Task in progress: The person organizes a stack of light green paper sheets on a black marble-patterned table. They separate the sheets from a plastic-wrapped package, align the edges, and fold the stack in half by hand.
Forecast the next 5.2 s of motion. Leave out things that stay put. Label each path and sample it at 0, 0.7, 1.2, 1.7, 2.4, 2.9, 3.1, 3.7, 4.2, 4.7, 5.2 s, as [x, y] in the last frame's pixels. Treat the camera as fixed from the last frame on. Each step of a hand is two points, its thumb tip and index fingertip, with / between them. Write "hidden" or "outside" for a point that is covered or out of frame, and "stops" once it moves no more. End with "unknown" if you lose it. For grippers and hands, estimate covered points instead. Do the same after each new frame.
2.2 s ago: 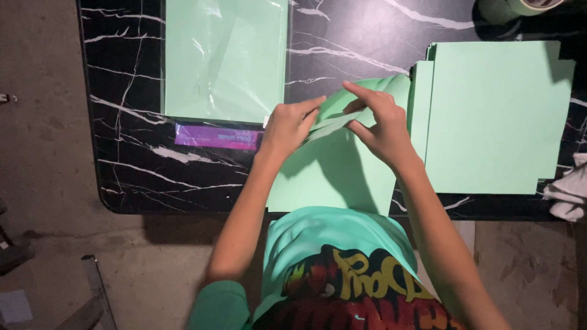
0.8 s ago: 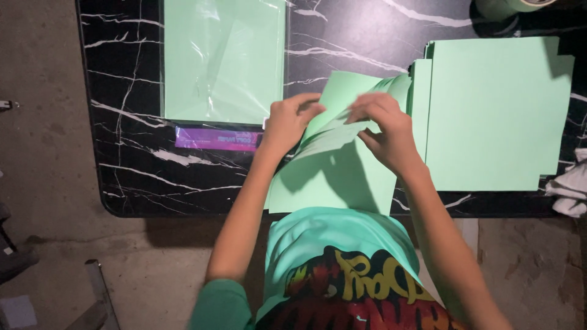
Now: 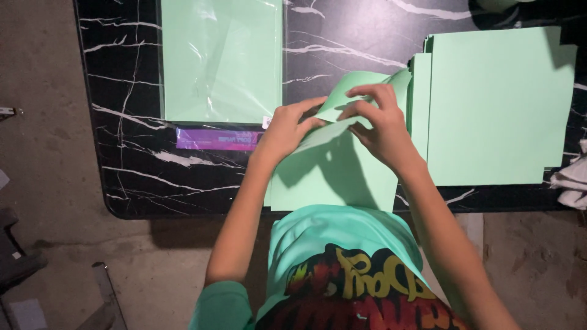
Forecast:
stack of light green paper sheets: [338, 148] [336, 148] [334, 147] [337, 146] [338, 146] [339, 145] [339, 146] [337, 148] [338, 144] [325, 141] [366, 97]
left hand: [319, 119]/[324, 96] [303, 115]/[320, 91] [332, 129]/[327, 96] [319, 109]/[315, 81] [322, 108]/[317, 87] [320, 102]/[310, 85] [314, 100]/[308, 88] [327, 114]/[327, 101] [323, 109]/[323, 88] [295, 152]/[289, 138] [286, 124]/[288, 104]
right hand: [349, 129]/[345, 115] [341, 125]/[332, 91] [361, 139]/[351, 124] [376, 143]/[359, 131] [377, 149]/[360, 135] [377, 150]/[365, 137] [374, 148]/[365, 137] [348, 127]/[349, 114] [341, 119]/[351, 88] [354, 123]/[417, 78] [426, 110]/[436, 90]

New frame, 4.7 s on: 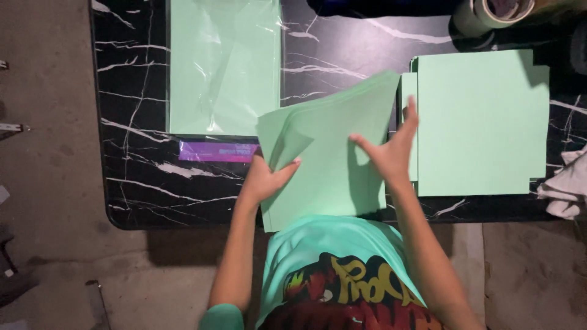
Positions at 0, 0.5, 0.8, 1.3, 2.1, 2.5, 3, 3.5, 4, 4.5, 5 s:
stack of light green paper sheets: [326, 151] [364, 109] [364, 96] [376, 113] [385, 69] [377, 67] [383, 87] [388, 124] [401, 106] [397, 97] [368, 87]
left hand: [297, 161]/[292, 148] [291, 130]/[293, 114] [311, 108]/[310, 97] [320, 92]/[306, 52] [327, 94]/[316, 82] [325, 112]/[320, 110] [337, 114]/[322, 87] [336, 82]/[323, 85] [359, 88]/[338, 89] [353, 87]/[345, 79] [324, 111]/[323, 108]
right hand: [352, 136]/[409, 96] [417, 122]/[425, 105] [398, 111]/[408, 98] [457, 108]/[464, 91] [393, 104]/[390, 105] [378, 119]/[379, 119] [400, 126]/[415, 116] [517, 128]/[488, 108] [462, 108]/[457, 90] [461, 96]/[438, 95] [383, 121]/[389, 114]

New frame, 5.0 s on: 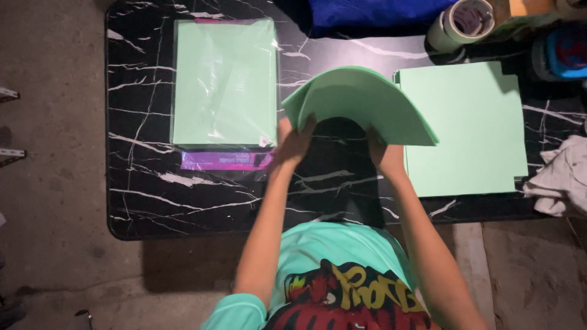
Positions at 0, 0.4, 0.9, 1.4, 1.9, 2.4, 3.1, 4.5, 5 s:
stack of light green paper sheets: [353, 96] [367, 90] [358, 93] [352, 100] [338, 104] [357, 155] [359, 154] [356, 146] [433, 115]
left hand: [316, 119]/[315, 118] [326, 121]/[323, 114] [322, 133]/[322, 126] [319, 139]/[321, 135] [300, 154]/[296, 151] [279, 158]/[286, 149] [290, 144]/[290, 142] [311, 166]/[308, 160] [359, 157]/[358, 144]
right hand: [370, 127]/[375, 120] [369, 128]/[368, 129] [364, 142]/[361, 130] [356, 152]/[358, 143] [372, 160]/[371, 153] [410, 180]/[456, 156] [414, 161]/[417, 155] [369, 176]/[371, 174] [500, 125]/[501, 118]

